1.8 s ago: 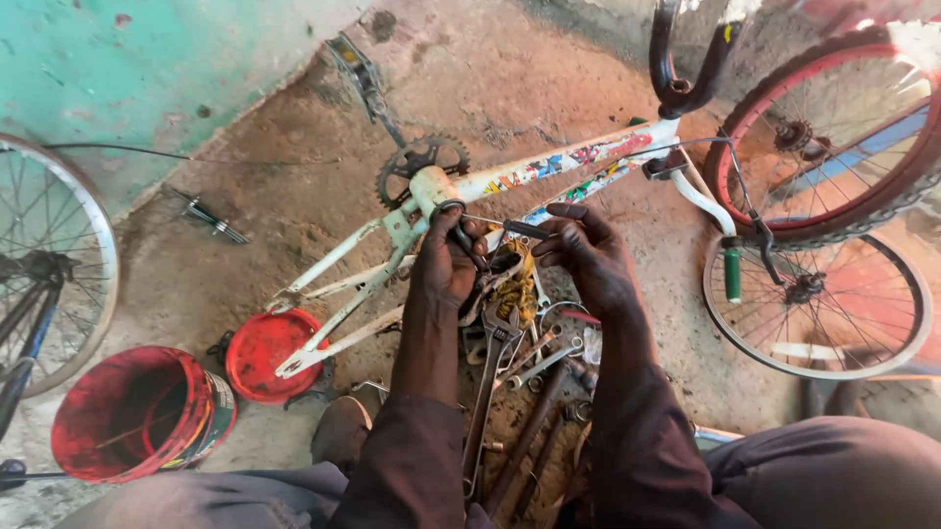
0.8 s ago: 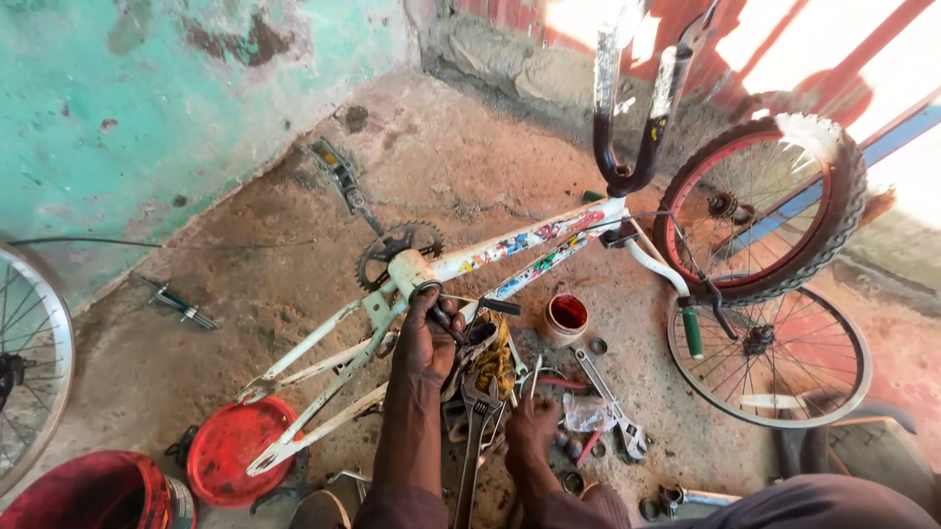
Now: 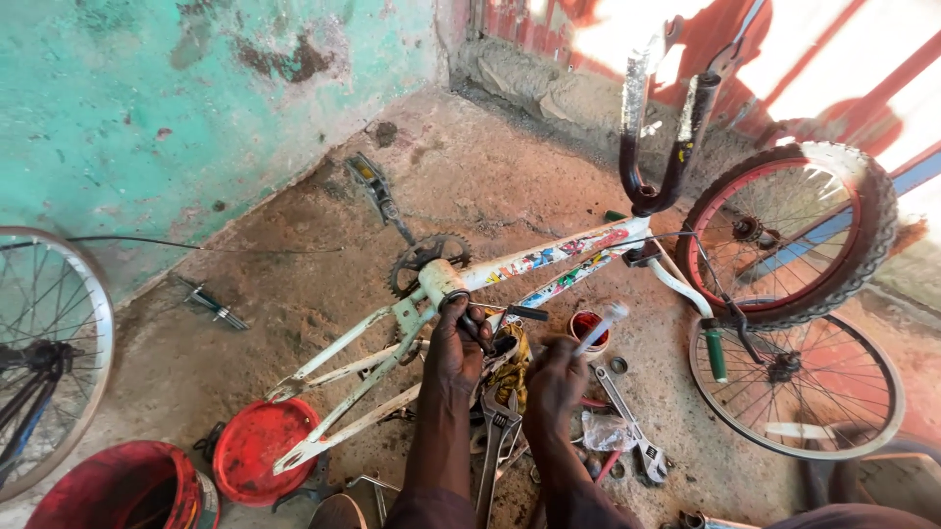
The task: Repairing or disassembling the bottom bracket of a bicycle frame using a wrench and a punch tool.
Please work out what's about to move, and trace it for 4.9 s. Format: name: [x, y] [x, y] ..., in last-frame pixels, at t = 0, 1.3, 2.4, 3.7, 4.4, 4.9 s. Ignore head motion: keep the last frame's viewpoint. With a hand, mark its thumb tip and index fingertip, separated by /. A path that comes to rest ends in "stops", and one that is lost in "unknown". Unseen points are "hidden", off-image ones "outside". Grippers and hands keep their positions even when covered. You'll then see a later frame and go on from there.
silver spanner: [597, 332] [551, 319] [575, 297] [572, 304] [547, 295] [487, 329]
left hand: [463, 300]/[461, 296] [462, 304]/[463, 303] [483, 308]/[485, 310] [479, 301]/[488, 306] [481, 304]/[485, 310] [469, 330]/[474, 329]
right hand: [552, 335]/[530, 340] [548, 340]/[527, 340] [542, 308]/[536, 301] [552, 337]/[536, 338] [535, 296]/[527, 294] [515, 318]/[508, 317]

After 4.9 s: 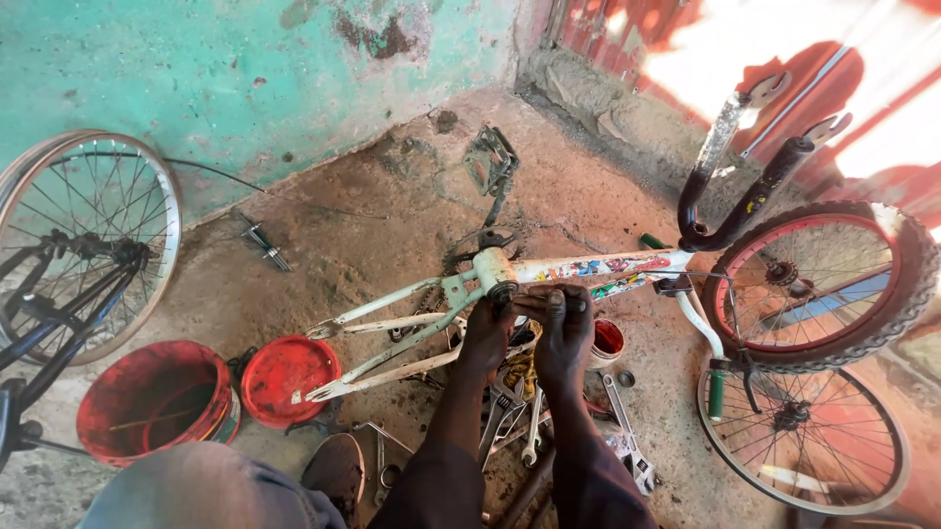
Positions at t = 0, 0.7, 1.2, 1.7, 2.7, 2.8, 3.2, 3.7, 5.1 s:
silver spanner: [535, 301] [533, 267] [537, 307] [510, 313] [507, 330] [507, 352] hidden hidden [512, 318]
left hand: [508, 305]/[512, 306] [508, 301]/[516, 313] [498, 298]/[510, 299] [495, 315]/[489, 293] [499, 335]/[490, 330] [496, 340]/[491, 333] [500, 344]/[494, 336] [509, 332]/[510, 328] [500, 338]/[492, 332]
right hand: [563, 295]/[555, 294] [545, 233]/[538, 252] [574, 275]/[555, 290] [529, 302]/[520, 306] [491, 357]/[495, 358] [497, 360]/[494, 360] [499, 362]/[497, 352] [537, 360]/[535, 366] [500, 312]/[523, 288]

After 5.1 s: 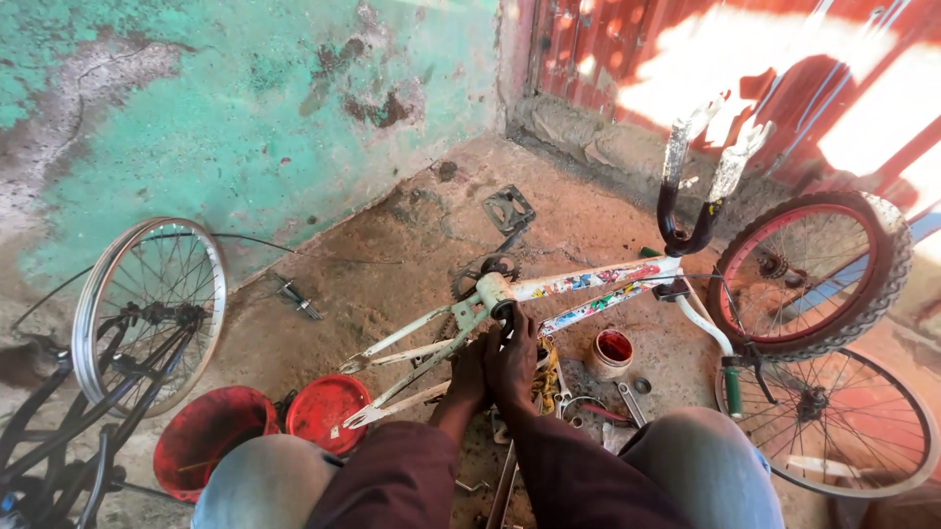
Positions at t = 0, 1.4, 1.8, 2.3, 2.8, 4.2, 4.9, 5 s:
left hand: [504, 352]/[497, 348] [498, 358]/[496, 353] [504, 357]/[493, 349] [505, 356]/[495, 353] [499, 334]/[492, 340] stops
right hand: [497, 325]/[514, 303] [488, 328]/[499, 304] [489, 327]/[503, 319] [489, 328]/[504, 305] [662, 233]/[679, 242] [494, 336]/[498, 299] [508, 323]/[515, 305] [485, 325]/[494, 299]

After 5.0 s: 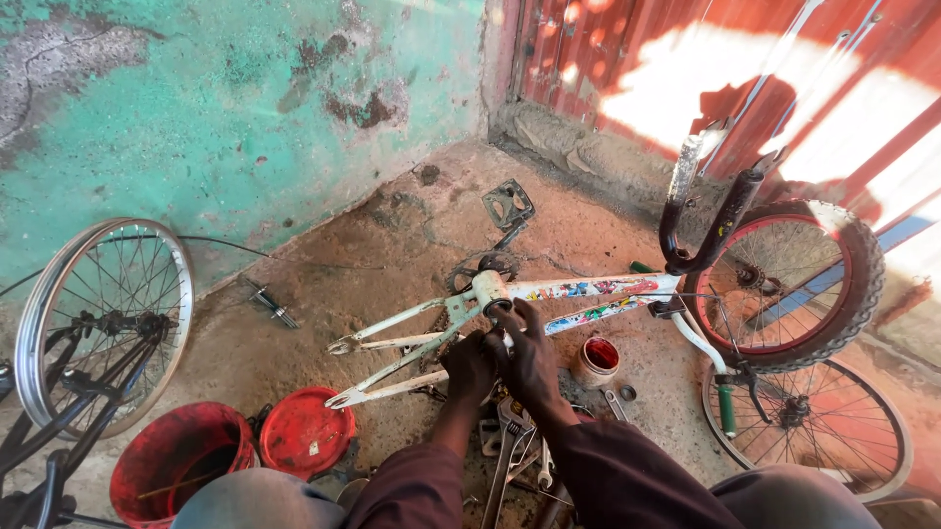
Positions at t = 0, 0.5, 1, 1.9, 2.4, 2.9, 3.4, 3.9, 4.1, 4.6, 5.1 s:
right hand: [488, 332]/[496, 305] [492, 335]/[499, 305] [484, 340]/[488, 313] [478, 340]/[485, 307] [493, 337]/[497, 335] [481, 339]/[485, 307] [500, 332]/[505, 317] [484, 334]/[489, 306] [481, 338]/[488, 307] [498, 341]/[493, 342] [482, 336]/[490, 307]

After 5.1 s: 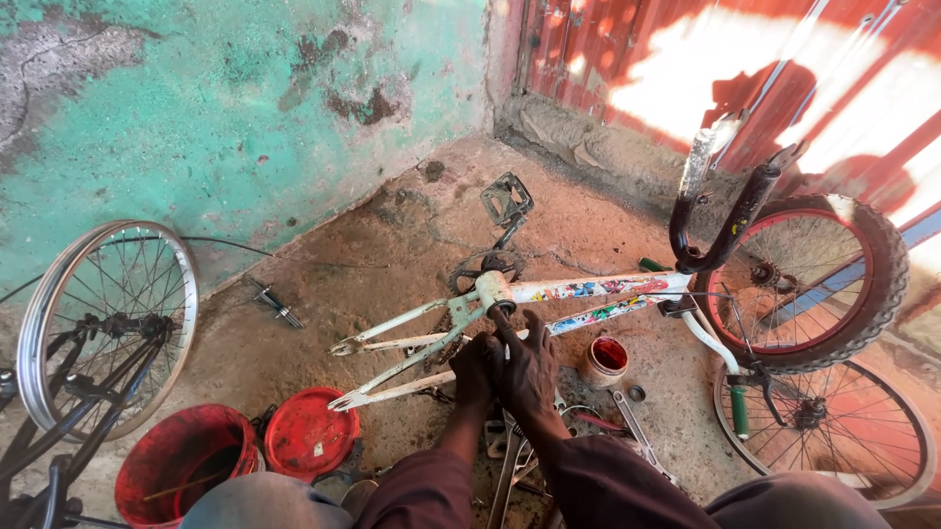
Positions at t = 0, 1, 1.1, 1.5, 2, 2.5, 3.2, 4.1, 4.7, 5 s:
right hand: [488, 337]/[497, 307] [487, 339]/[495, 308] [488, 339]/[496, 307] [500, 336]/[511, 311] [486, 339]/[494, 307] [497, 339]/[503, 307] [490, 340]/[497, 305] [519, 344]/[530, 321] [503, 336]/[512, 305] [506, 347]/[511, 356]

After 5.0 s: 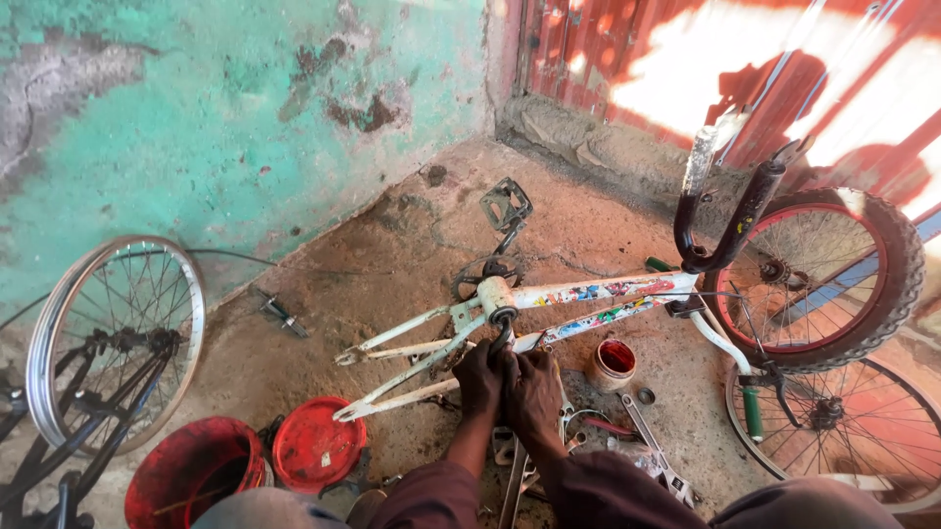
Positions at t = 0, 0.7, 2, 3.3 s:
right hand: [505, 351]/[511, 360] [503, 337]/[512, 315] [493, 340]/[507, 315] [510, 326]/[516, 315]

